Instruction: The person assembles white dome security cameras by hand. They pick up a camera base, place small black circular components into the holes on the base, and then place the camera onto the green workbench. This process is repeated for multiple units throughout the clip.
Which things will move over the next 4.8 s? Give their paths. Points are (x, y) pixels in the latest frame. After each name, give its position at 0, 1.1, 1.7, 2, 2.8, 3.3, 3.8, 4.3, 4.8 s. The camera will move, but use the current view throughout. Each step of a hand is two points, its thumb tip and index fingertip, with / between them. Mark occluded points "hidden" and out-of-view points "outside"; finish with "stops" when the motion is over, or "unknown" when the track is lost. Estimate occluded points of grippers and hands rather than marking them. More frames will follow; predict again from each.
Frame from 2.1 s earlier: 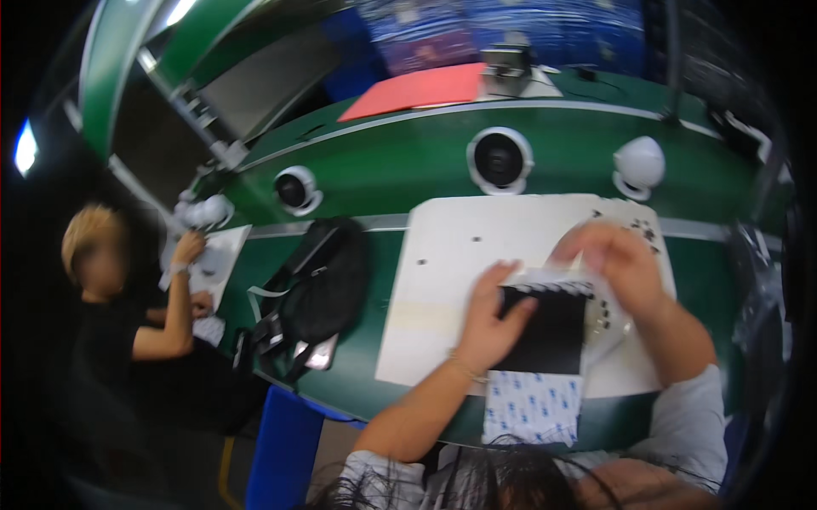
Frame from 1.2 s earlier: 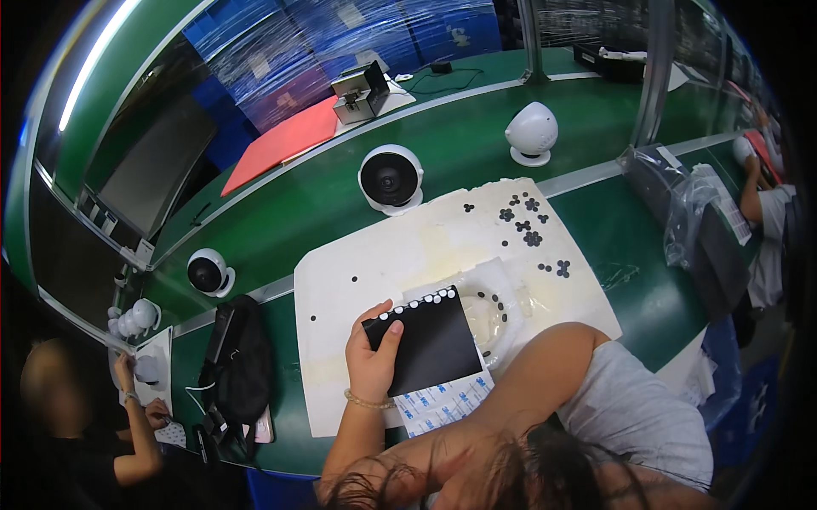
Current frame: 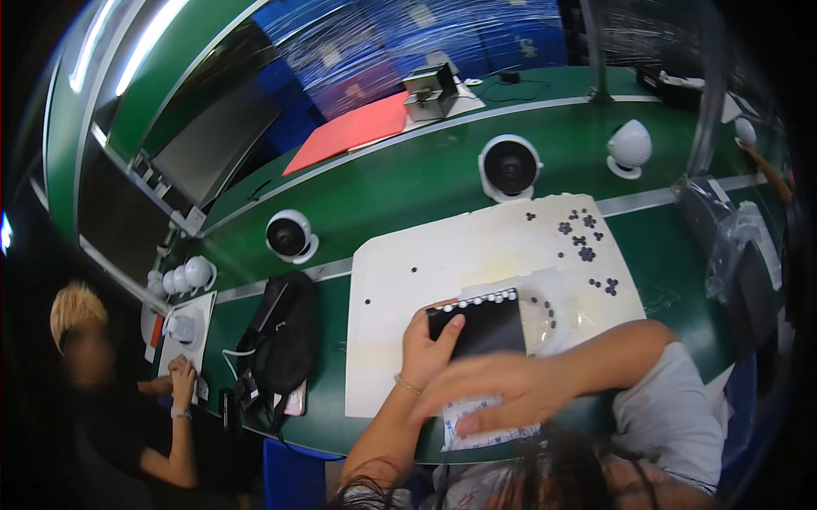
black adhesive pad sheet: (483, 342) (486, 358) (486, 357) (488, 361) (473, 352) (475, 350) (478, 349) (479, 343) (482, 339)
left hand: (460, 318)/(456, 305) (445, 318)/(443, 315) (455, 324)/(450, 311) (472, 326)/(468, 313) (453, 314)/(450, 315) (445, 322)/(438, 309) (448, 319)/(447, 322) (458, 315)/(460, 315) (462, 311)/(461, 312)
right hand: (468, 433)/(429, 410) (490, 316)/(480, 299) (491, 313)/(488, 304) (496, 314)/(495, 306) (500, 313)/(494, 292) (486, 303)/(483, 294) (492, 301)/(495, 303) (504, 295)/(511, 298) (507, 290)/(518, 294)

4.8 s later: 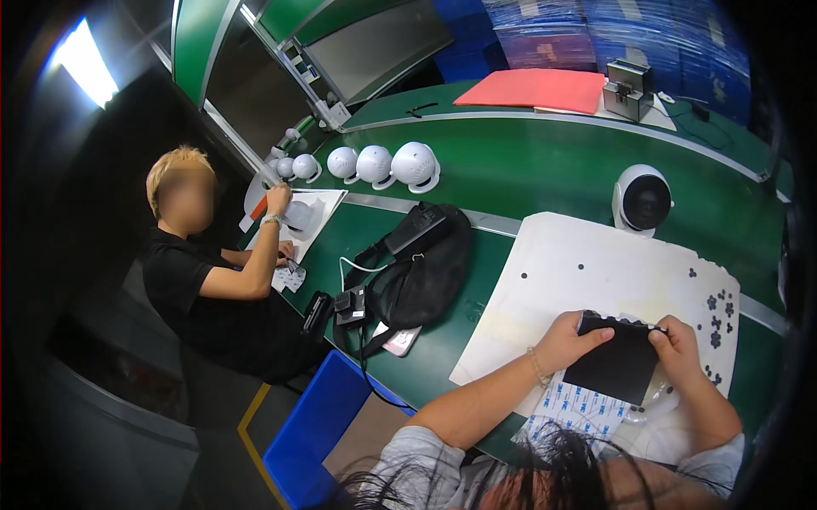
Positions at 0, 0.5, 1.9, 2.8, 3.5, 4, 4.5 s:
black adhesive pad sheet: (609, 366) (607, 370) (508, 359) (521, 374) (597, 423) (622, 438) (612, 445)
white dome camera: (415, 166) (415, 166) (415, 166) (536, 171) (659, 371) stops
left hand: (611, 332)/(605, 331) (608, 334)/(604, 336) (508, 321)/(510, 313) (527, 342)/(528, 338) (596, 403)/(593, 391) (609, 411)/(608, 403) (607, 425)/(605, 418)
right hand: (651, 333)/(655, 341) (649, 341)/(653, 346) (648, 314)/(651, 310) (535, 190)/(541, 179) (688, 365)/(695, 343) (654, 420)/(663, 414) (638, 435)/(639, 428)

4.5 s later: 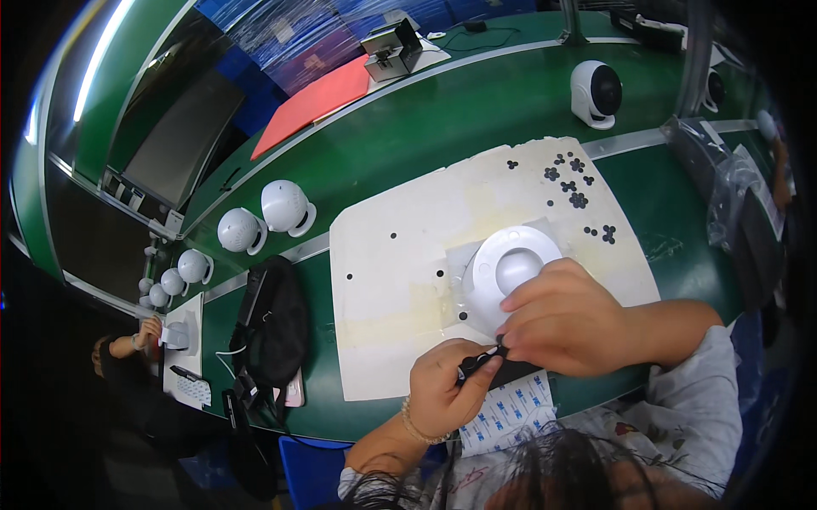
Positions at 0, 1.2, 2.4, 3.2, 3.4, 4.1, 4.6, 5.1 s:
black adhesive pad sheet: (508, 376) (514, 346) (538, 357) stops
white dome camera: (511, 275) (511, 275) (513, 276) (507, 279) (509, 269) (522, 262) (521, 264) (520, 269)
left hand: (493, 359)/(487, 354) (498, 369)/(499, 346) (507, 370)/(516, 352) (510, 366)/(518, 349) (510, 363)/(518, 346) unknown
right hand: (528, 351)/(514, 347) (525, 405)/(498, 412) (529, 265)/(498, 229) (519, 275)/(491, 241) (527, 284)/(511, 269) (551, 310)/(553, 307) (558, 331)/(554, 308) (557, 342)/(559, 331)

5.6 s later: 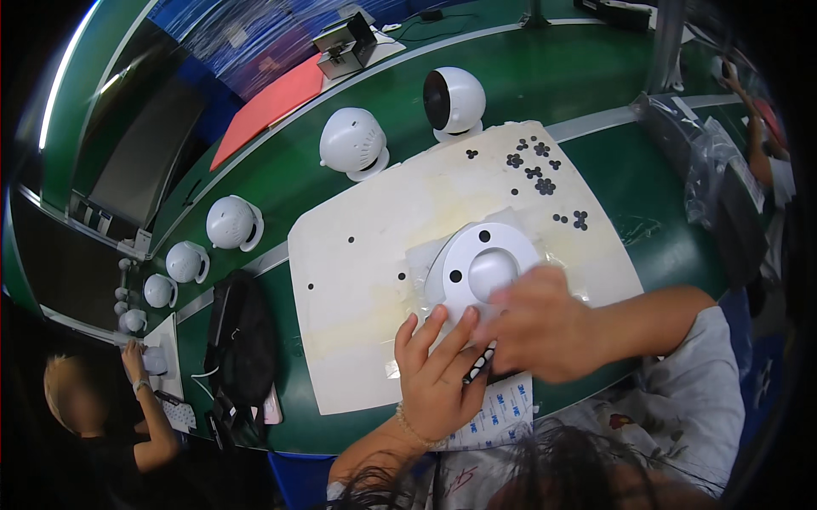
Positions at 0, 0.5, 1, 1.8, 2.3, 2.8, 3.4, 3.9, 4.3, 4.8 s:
black adhesive pad sheet: (495, 382) (517, 350) (518, 355) (505, 361) (497, 364) (492, 368) (487, 373) (469, 372) (472, 377) (470, 380)
white dome camera: (481, 273) (486, 274) (488, 274) (579, 60) (604, 59) stops
white dome camera: (453, 102) (453, 102) (453, 102) (453, 102) (552, 72) (655, 140) stops
white dome camera: (354, 143) (354, 143) (354, 143) (354, 143) (354, 143) (354, 143) (582, 113) (615, 162) stops
white dome camera: (234, 223) (234, 223) (234, 223) (234, 223) (234, 223) (234, 223) (234, 223) (234, 223) (319, 145) (354, 172)
left hand: (479, 360)/(483, 342) (481, 361)/(482, 344) (477, 362)/(482, 345) (472, 373)/(477, 355) (463, 371)/(465, 349) (462, 379)/(465, 363) (460, 377)/(461, 362) (452, 378)/(453, 351) (462, 378)/(464, 347) (456, 385)/(467, 353)
right hand: (512, 345)/(510, 343) (541, 279)/(539, 271) (538, 279)/(525, 259) (575, 99)/(576, 100) (552, 79)/(584, 58) (554, 109)/(574, 58) (587, 122)/(608, 72) (422, 203)/(407, 181) (359, 179)/(352, 154) (408, 128)/(408, 127)

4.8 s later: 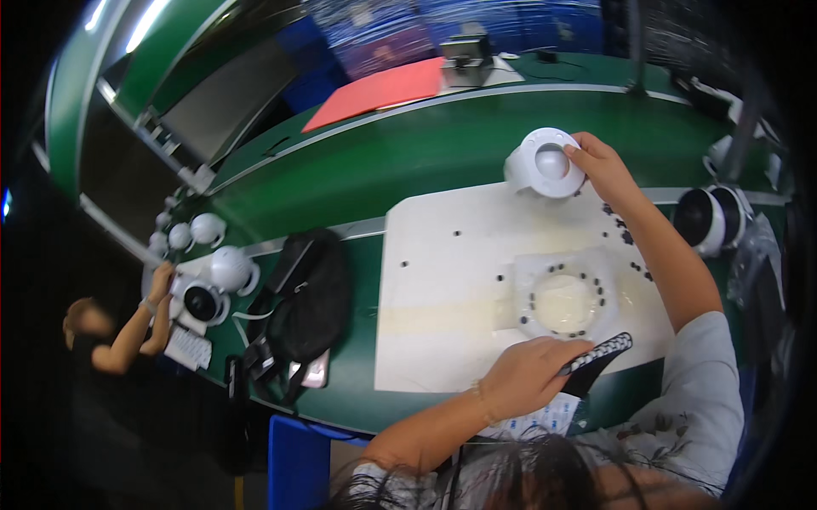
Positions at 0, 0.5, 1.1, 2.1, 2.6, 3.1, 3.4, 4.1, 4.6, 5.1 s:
black adhesive pad sheet: (583, 372) (577, 361) (585, 357) (583, 354) (571, 358) (585, 364) stops
white dome camera: (545, 163) (600, 287) (600, 278) (600, 278) (600, 278) (597, 288) (606, 283) stops
left hand: (567, 377)/(588, 346) (555, 357)/(551, 340) (546, 350)/(534, 348) (550, 359)/(540, 351) (549, 360)/(538, 351) (555, 373)/(561, 358) (556, 382)/(565, 367) (560, 383)/(573, 368) (561, 382)/(571, 368) (559, 370)/(567, 359)
right hand: (573, 149)/(568, 148) (614, 272)/(600, 268) (611, 340)/(612, 303) (615, 331)/(611, 300) (608, 363)/(604, 353) (620, 256)/(618, 194) (622, 262)/(619, 201) (607, 283)/(608, 226) (600, 288)/(600, 236) (618, 320)/(617, 312)

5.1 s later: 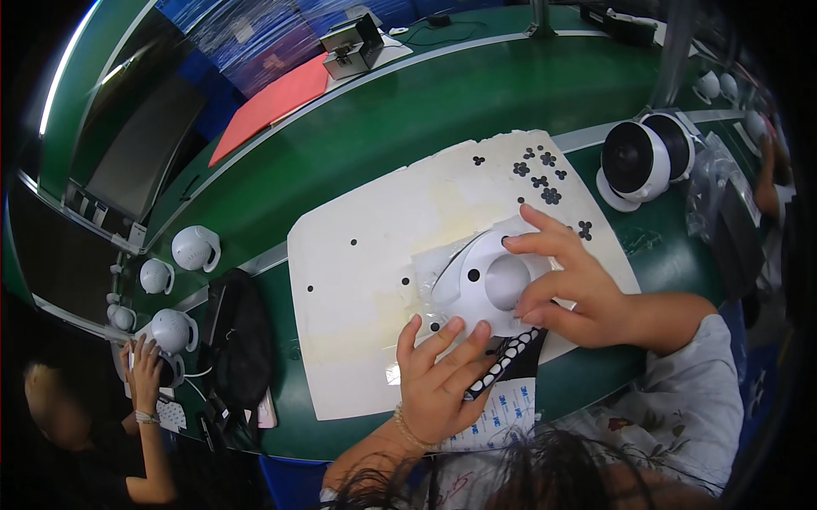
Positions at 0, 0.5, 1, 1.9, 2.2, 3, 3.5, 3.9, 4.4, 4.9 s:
black adhesive pad sheet: (511, 367) (507, 368) (510, 366) (510, 365) (498, 374) (515, 358) (519, 358) (511, 360) (526, 368) (490, 377)
white dome camera: (492, 283) (496, 282) (499, 281) (499, 278) (496, 280) (508, 276) (500, 280) (462, 139) (433, 94) (433, 94)
white dome camera: (195, 249) (195, 249) (195, 249) (195, 249) (195, 249) (195, 249) (195, 249) (195, 249) (195, 249) (228, 185)
left hand: (482, 373)/(487, 362) (484, 374)/(481, 362) (487, 371)/(478, 363) (488, 372)/(481, 364) (490, 373)/(482, 364) (486, 376)/(477, 368) (487, 375)/(479, 368) (492, 374)/(489, 359) (485, 397)/(503, 374) (464, 393)/(472, 367)
right hand: (529, 318)/(526, 310) (525, 330)/(521, 322) (521, 327)/(520, 320) (536, 345)/(530, 316) (517, 365)/(520, 355) (548, 292)/(545, 283) (554, 295)/(543, 271) (507, 135)/(500, 134) (388, 182)/(387, 176) (359, 149)/(367, 134)

